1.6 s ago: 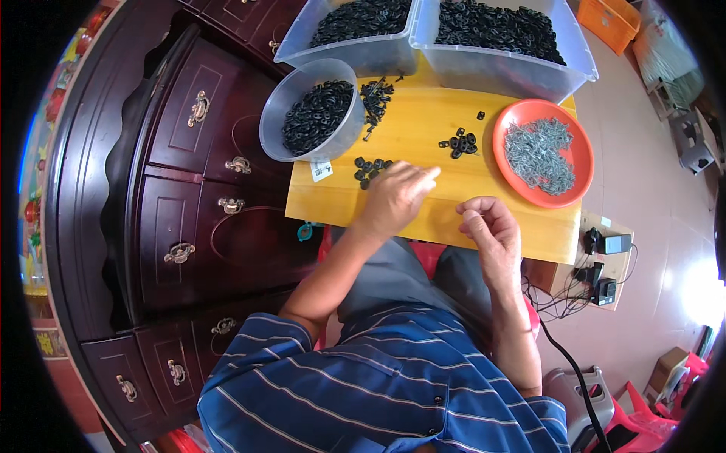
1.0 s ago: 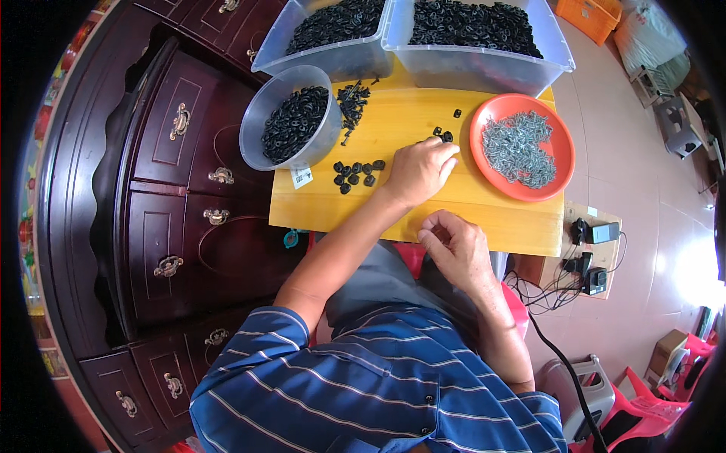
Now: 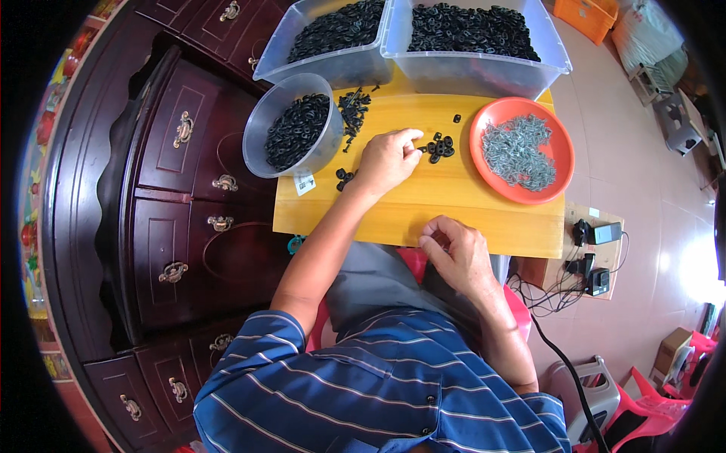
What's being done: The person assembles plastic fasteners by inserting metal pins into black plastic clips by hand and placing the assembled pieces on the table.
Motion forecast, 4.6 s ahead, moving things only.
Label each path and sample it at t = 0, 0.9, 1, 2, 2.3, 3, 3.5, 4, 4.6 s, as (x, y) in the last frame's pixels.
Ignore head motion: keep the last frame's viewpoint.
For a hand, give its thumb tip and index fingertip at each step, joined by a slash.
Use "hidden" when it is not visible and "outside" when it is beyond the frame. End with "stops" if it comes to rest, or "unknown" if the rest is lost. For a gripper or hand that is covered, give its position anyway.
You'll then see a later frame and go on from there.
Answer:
black plastic clip: (423, 148) (424, 168) (425, 169) (462, 205) (466, 201) (461, 204) stops
left hand: (416, 152)/(419, 139) (422, 166)/(417, 162) (423, 169)/(418, 165) (447, 204)/(454, 197) (449, 211)/(445, 201) (452, 200)/(459, 195) (450, 200)/(456, 188) stops
right hand: (427, 240)/(432, 237) (431, 236)/(436, 231) (432, 235)/(437, 228) (473, 201)/(463, 202) (476, 201)/(469, 199) (466, 207)/(464, 196) (465, 208)/(464, 197) (461, 210)/(461, 199) (460, 211)/(459, 199)

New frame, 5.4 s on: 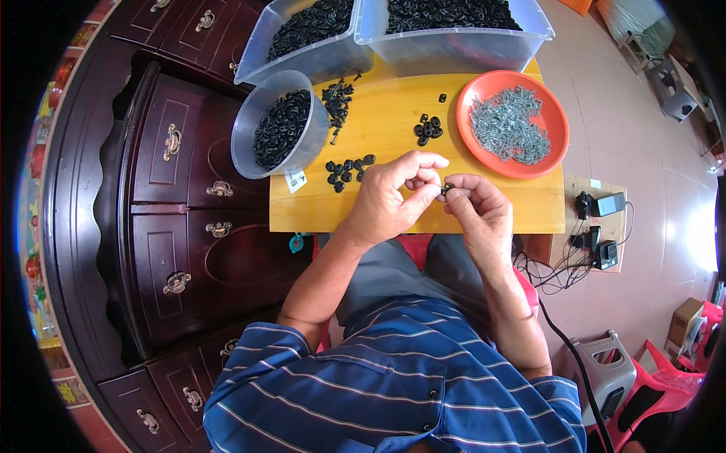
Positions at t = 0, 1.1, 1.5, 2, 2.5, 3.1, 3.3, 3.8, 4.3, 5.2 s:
black plastic clip: (422, 140) (422, 140) (424, 139) (423, 161) (444, 180) (418, 174) (417, 164) (426, 173) (434, 181) (433, 182)
small metal pin: (442, 189) (441, 186) (441, 187) (447, 183) (452, 181) (459, 177) (459, 177) (445, 186) stops
left hand: (435, 184)/(441, 165) (427, 151)/(422, 137) (425, 144)/(424, 137) (421, 160)/(426, 161) (437, 184)/(448, 171) (421, 180)/(423, 169) (422, 173)/(426, 157) (427, 179)/(433, 163) (431, 190)/(438, 169) (432, 191)/(441, 170)
right hand: (452, 193)/(448, 181) (454, 189)/(449, 180) (455, 189)/(449, 180) (459, 188)/(454, 177) (463, 185)/(457, 178) (466, 183)/(461, 176) (466, 184)/(461, 177) (455, 192)/(453, 183) stops

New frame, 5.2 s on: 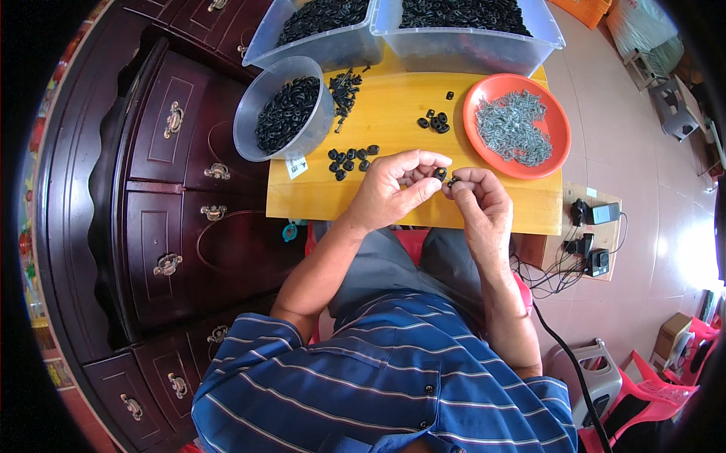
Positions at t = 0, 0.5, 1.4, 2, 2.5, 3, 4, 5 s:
black plastic clip: (453, 181) (450, 182) (453, 181) (452, 186) (452, 187) (418, 164) hidden hidden
black plastic clip: (440, 173) (440, 176) (451, 178) (451, 185) (450, 185) (418, 163) hidden hidden
left hand: (436, 184)/(446, 164) (439, 185)/(450, 169) (456, 192)/(463, 152) (456, 198)/(458, 171) (456, 196)/(458, 175) (424, 173)/(422, 157) (426, 127)/(431, 110) (428, 126)/(433, 116)
right hand: (458, 186)/(455, 176) (458, 186)/(454, 176) (465, 179)/(454, 179) (470, 182)/(461, 184) (467, 183)/(459, 186) (458, 181)/(457, 171) (441, 194)/(439, 187) (439, 196)/(437, 190)

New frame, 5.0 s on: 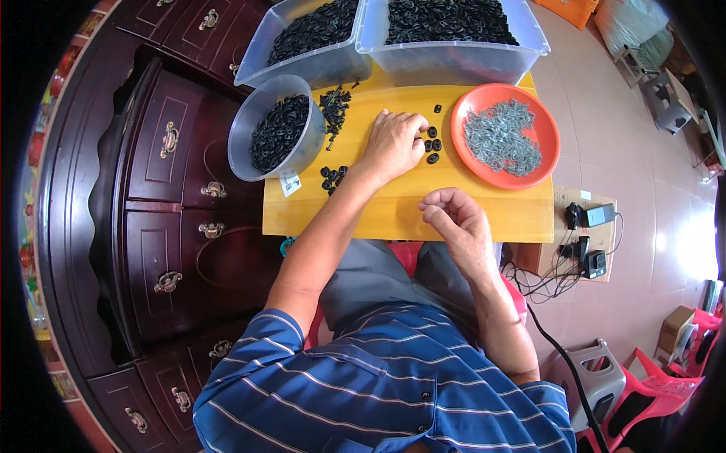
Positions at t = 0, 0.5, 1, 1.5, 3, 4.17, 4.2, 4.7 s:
black plastic clip: hidden hidden hidden hidden (459, 187) (446, 195) (446, 195) (440, 197)
left hand: (417, 140)/(422, 130) (422, 140)/(428, 125) (457, 181)/(471, 161) (467, 171)/(477, 162) (465, 168)/(461, 164) (430, 193)/(435, 190) (431, 192)/(435, 189) (427, 196)/(437, 181)
right hand: (429, 210)/(426, 204) (440, 200)/(433, 193) (472, 185)/(463, 186) (469, 189)/(462, 177) (468, 188)/(463, 177) (450, 196)/(448, 185) (450, 196)/(447, 186) (443, 201)/(444, 189)

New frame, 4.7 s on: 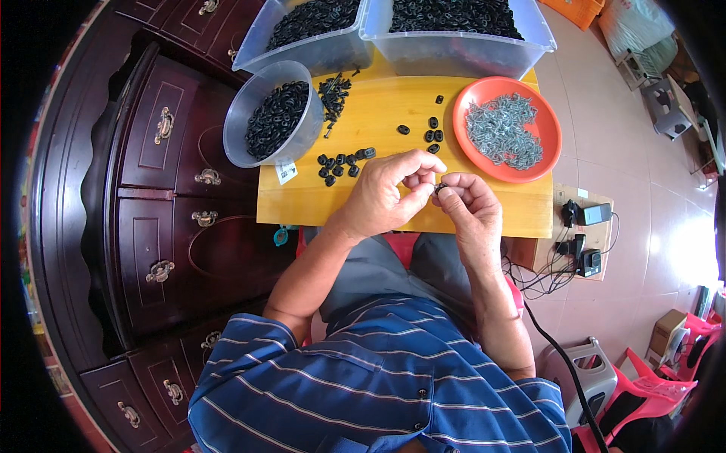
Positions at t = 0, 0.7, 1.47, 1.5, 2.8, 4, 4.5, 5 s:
black plastic clip: (403, 129) (403, 129) (415, 138) (417, 140) (431, 180) (430, 178) (423, 176) (402, 165)
left hand: (428, 186)/(439, 171) (430, 188)/(440, 169) (408, 140)/(411, 136) (412, 144)/(415, 142) (430, 193)/(438, 172) (428, 191)/(436, 172) (420, 185)/(428, 166) (402, 172)/(406, 158)

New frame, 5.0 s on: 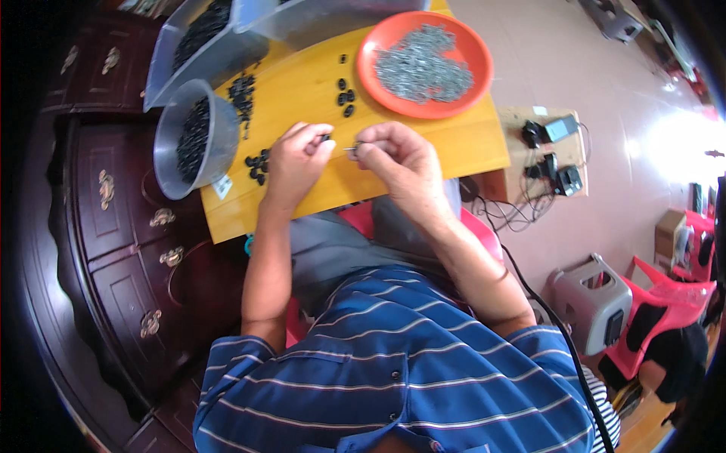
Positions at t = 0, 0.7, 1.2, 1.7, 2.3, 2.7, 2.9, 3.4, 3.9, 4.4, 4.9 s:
black plastic clip: (356, 148) (353, 151) (354, 151) (360, 149) (362, 147) (363, 146) (363, 149) (371, 140) (365, 147) (367, 152) (371, 144)
small metal pin: (348, 148) (346, 152) (348, 153) (354, 151) (354, 151) (358, 147) (360, 145) stops
left hand: (328, 144)/(328, 130) (324, 135)/(324, 122) (342, 141)/(346, 133) (345, 143)/(347, 144) (346, 148)/(346, 149) (351, 145)/(349, 149) (354, 150)/(349, 152) (313, 145)/(311, 137) (327, 133)/(325, 130) (332, 137)/(326, 131) (335, 144)/(341, 134)

